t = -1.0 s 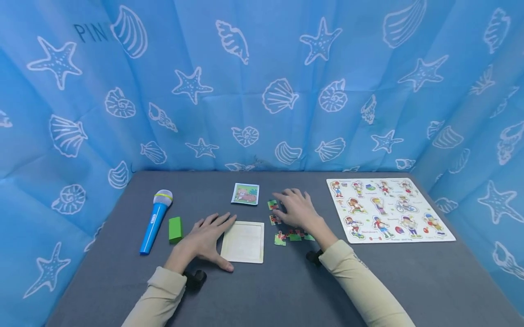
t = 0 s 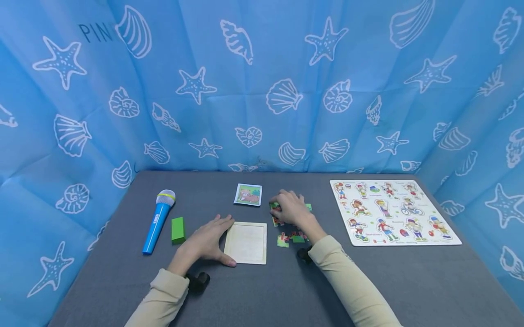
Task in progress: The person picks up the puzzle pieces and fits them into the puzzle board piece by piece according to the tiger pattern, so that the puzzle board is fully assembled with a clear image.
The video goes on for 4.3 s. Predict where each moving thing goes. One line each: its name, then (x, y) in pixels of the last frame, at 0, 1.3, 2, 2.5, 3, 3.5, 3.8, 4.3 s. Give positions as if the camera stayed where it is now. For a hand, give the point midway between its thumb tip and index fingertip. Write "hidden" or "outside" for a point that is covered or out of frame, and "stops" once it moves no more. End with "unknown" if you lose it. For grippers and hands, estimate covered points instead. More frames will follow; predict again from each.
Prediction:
green and orange corner puzzle piece: (275, 205) (240, 225) (238, 229) stops
right hand: (274, 208) (239, 226) (240, 231) (238, 231) (240, 226) (271, 210) (288, 204) (292, 206)

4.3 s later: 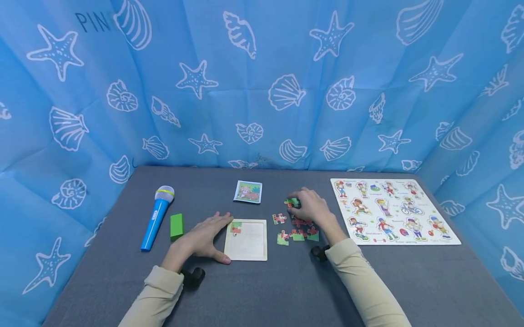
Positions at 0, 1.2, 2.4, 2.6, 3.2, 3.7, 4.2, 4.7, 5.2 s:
green and orange edge puzzle piece: (292, 202) (288, 201) (255, 213) (247, 219) (243, 225) stops
right hand: (293, 204) (286, 202) (254, 214) (247, 220) (240, 229) (241, 229) stops

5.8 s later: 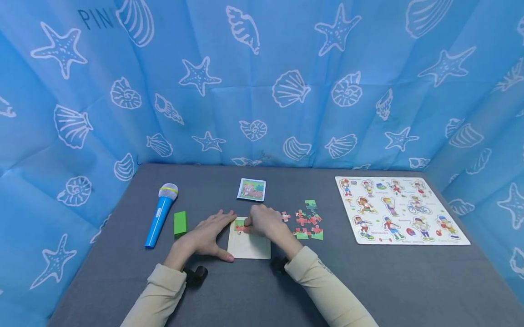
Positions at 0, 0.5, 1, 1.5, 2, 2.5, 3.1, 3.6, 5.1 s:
right hand: (249, 230) (248, 229) (248, 229) (249, 229) (249, 228) (269, 213) (304, 200) (313, 206) (309, 206)

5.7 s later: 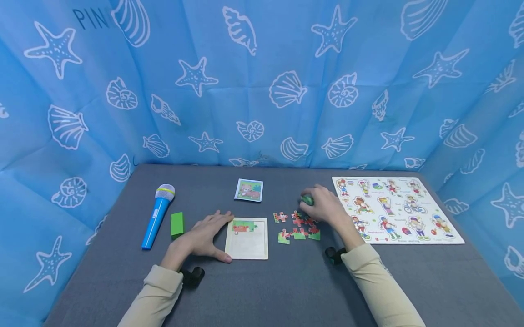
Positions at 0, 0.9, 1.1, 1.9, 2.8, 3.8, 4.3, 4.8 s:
dark green corner puzzle piece: (306, 200) (274, 211) (269, 216) (258, 225) stops
right hand: (306, 200) (271, 212) (266, 218) (259, 227) (259, 232) (276, 218) (292, 213) (303, 217)

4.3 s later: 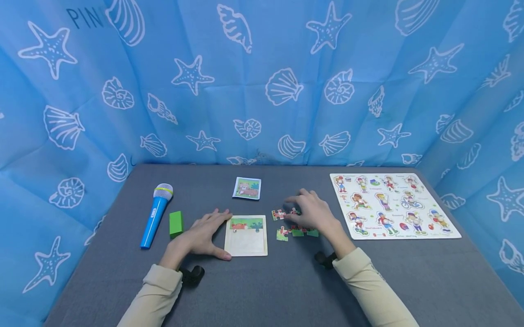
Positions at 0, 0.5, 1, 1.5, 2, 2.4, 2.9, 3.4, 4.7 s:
orange and white tiger puzzle piece: (278, 214) (278, 214) (278, 214) (278, 214) (277, 215) (277, 214) (274, 213) (267, 213) (253, 217)
right hand: (290, 210) (301, 214) (283, 217) (277, 219) (277, 219) (277, 218) (273, 216) (265, 216) (250, 222)

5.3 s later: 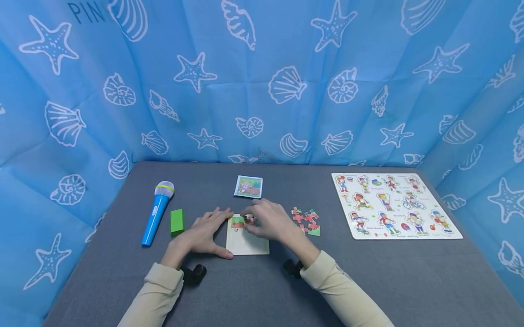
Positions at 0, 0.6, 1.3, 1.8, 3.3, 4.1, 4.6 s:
orange and white tiger puzzle piece: (248, 219) (239, 228) (235, 230) (235, 232) stops
right hand: (247, 223) (239, 232) (238, 236) (236, 236) (240, 237) (260, 224) (275, 218)

